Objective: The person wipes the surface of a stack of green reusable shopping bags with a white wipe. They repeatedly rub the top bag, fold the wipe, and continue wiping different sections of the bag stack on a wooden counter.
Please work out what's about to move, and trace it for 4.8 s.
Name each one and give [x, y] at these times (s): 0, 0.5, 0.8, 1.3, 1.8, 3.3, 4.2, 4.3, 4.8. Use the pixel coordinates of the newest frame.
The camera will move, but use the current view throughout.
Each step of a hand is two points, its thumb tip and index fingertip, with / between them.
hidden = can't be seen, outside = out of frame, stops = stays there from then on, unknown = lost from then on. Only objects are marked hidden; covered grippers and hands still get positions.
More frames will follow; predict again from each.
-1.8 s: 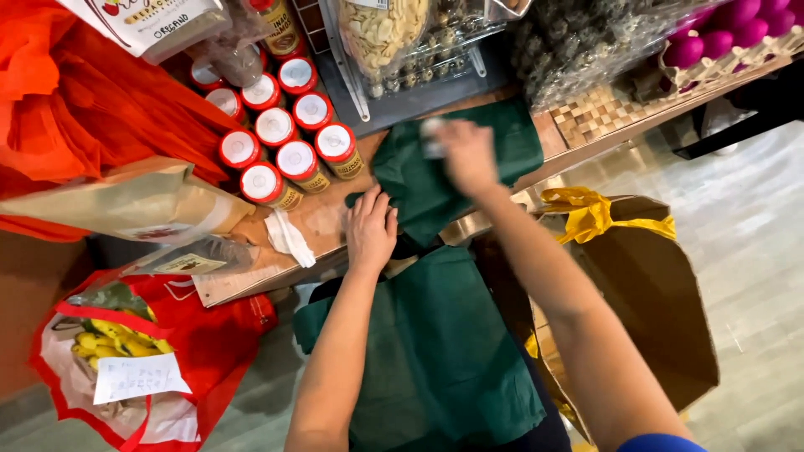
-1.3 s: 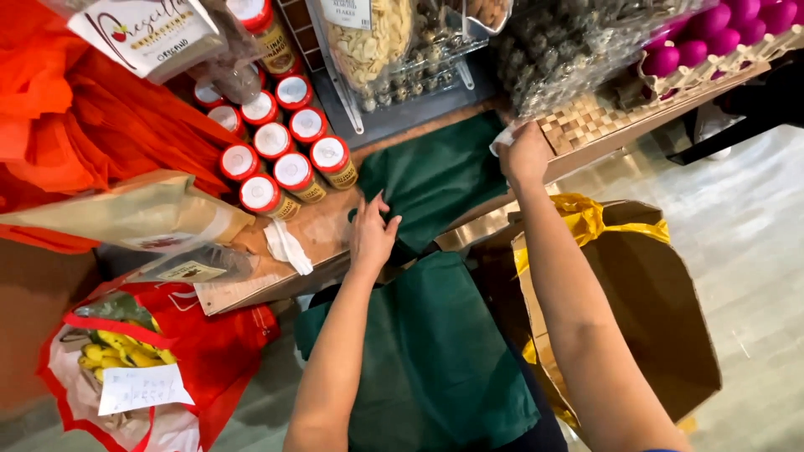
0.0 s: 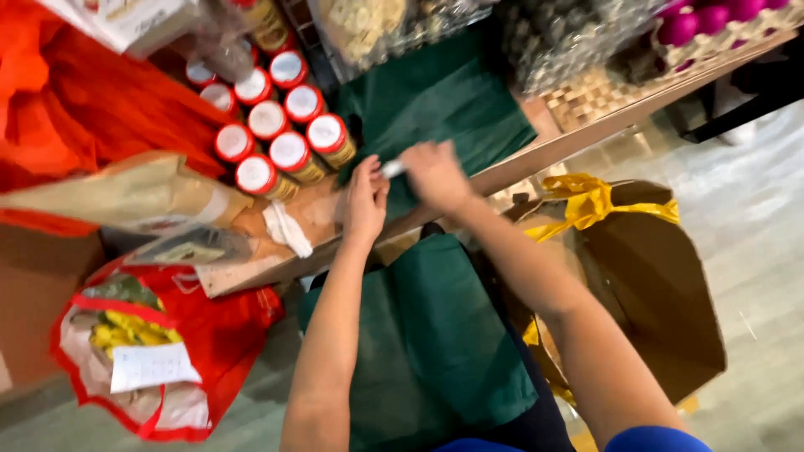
white wipe: [392, 168] [489, 108] [386, 178] [393, 193] [250, 257] [337, 427] [352, 359] [368, 356] [276, 389]
left hand: [385, 191]/[376, 157] [337, 203]/[346, 186] [410, 173]/[389, 160] [400, 208]/[402, 186] [280, 282]/[265, 253] outside/[366, 419] [368, 392]/[364, 366] [368, 380]/[361, 353] [273, 404]/[249, 379]
right hand: [411, 169]/[404, 157] [498, 123]/[503, 106] [408, 186]/[399, 175] [432, 162]/[433, 130] [398, 183]/[387, 156] [399, 400]/[382, 392] [439, 356]/[425, 333] stops

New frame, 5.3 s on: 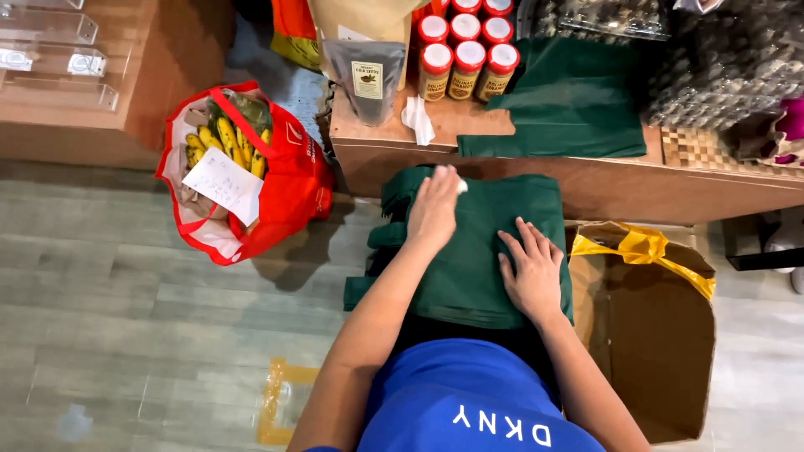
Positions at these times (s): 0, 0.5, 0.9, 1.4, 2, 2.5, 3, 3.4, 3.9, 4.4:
white wipe: [460, 186] [396, 190] [447, 200] [428, 192] [533, 176] [550, 216] [568, 260] [608, 264] [541, 194] [540, 189]
left hand: [446, 201]/[457, 175] [391, 205]/[404, 191] [444, 206]/[442, 177] [441, 223]/[437, 194] [444, 219]/[432, 185] [418, 208]/[425, 182] [434, 212]/[429, 186] [443, 217]/[430, 185] [455, 223]/[432, 182] [458, 216]/[427, 175]
right hand: [503, 257]/[502, 234] [501, 257]/[500, 235] [469, 227]/[479, 178] [431, 204]/[427, 180] [533, 189]/[536, 185] [430, 262]/[427, 248] [562, 268]/[567, 269] [620, 262]/[612, 251] [528, 191]/[539, 180] [532, 192]/[544, 183]

